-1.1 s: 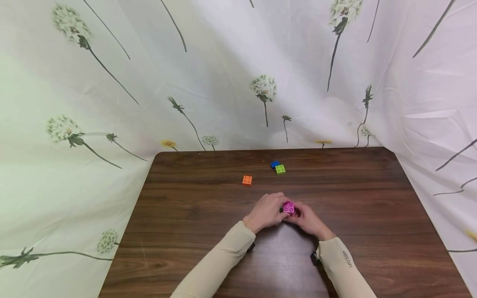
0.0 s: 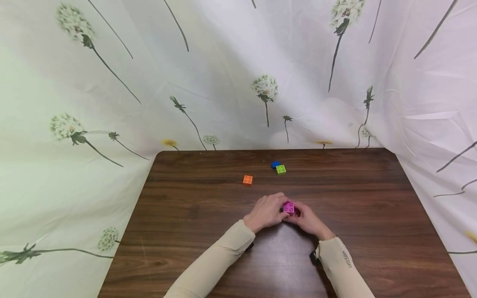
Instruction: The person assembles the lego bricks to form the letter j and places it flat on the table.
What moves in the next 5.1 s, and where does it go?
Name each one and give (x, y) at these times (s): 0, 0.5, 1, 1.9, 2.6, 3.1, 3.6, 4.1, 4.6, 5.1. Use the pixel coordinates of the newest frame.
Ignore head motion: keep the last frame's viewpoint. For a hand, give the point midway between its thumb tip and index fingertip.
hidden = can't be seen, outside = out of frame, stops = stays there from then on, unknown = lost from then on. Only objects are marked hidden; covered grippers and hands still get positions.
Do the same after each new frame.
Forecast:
orange lego brick: (247, 180) (247, 180) (247, 180) (250, 179) (250, 190) (249, 194) (253, 194) (264, 189) (277, 191) (284, 197)
left hand: (279, 209) (280, 209) (252, 185) (241, 180) (241, 190) (241, 194) (245, 195) (257, 190) (270, 192) (277, 199)

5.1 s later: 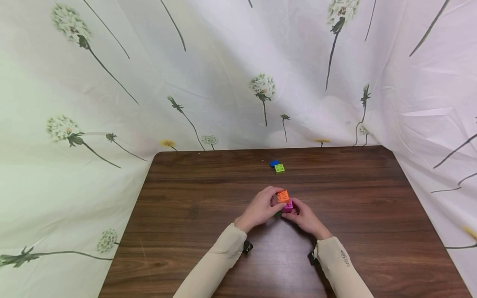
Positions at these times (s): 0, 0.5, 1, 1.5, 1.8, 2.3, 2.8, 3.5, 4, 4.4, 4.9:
left hand: (275, 198) (278, 202) (278, 202) (279, 202) (279, 202) (279, 202) (279, 203) (279, 204) (279, 204) (277, 197) (268, 175)

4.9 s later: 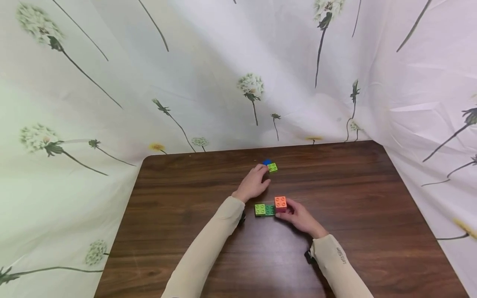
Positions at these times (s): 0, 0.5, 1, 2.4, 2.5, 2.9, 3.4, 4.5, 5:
lime green lego brick: (273, 167) (274, 167) (271, 177) (257, 187) (257, 186) (261, 184) (269, 182) (280, 197) (282, 199)
left hand: (260, 175) (265, 175) (262, 177) (249, 188) (250, 187) (252, 183) (260, 183) (272, 199) (273, 201)

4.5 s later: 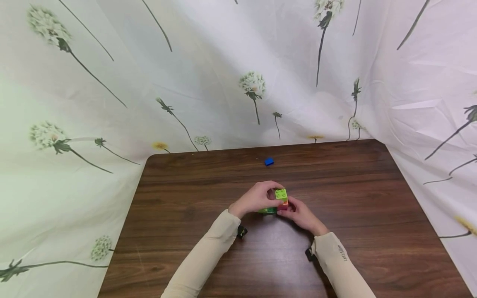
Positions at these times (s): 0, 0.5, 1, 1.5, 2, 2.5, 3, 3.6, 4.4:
orange lego brick: (284, 204) hidden hidden hidden hidden hidden hidden (283, 204) (282, 192)
lime green lego brick: (281, 195) (282, 196) (282, 197) (283, 197) (283, 198) (283, 197) (282, 198) (283, 197) (282, 184)
left hand: (273, 197) (274, 199) (275, 200) (275, 200) (275, 200) (274, 199) (274, 199) (257, 205) (255, 202)

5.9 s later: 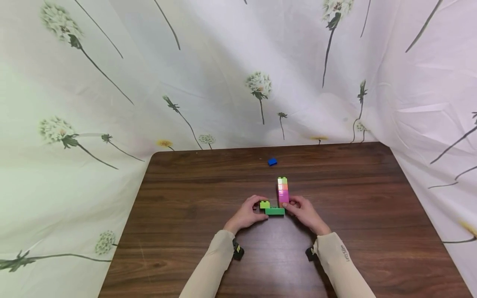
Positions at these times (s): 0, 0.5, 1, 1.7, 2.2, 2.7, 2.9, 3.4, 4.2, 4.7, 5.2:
right hand: (275, 202) (275, 201) (274, 201) (274, 200) (275, 197) (274, 200) (273, 200) (273, 200) (281, 179) (271, 166) (264, 161)

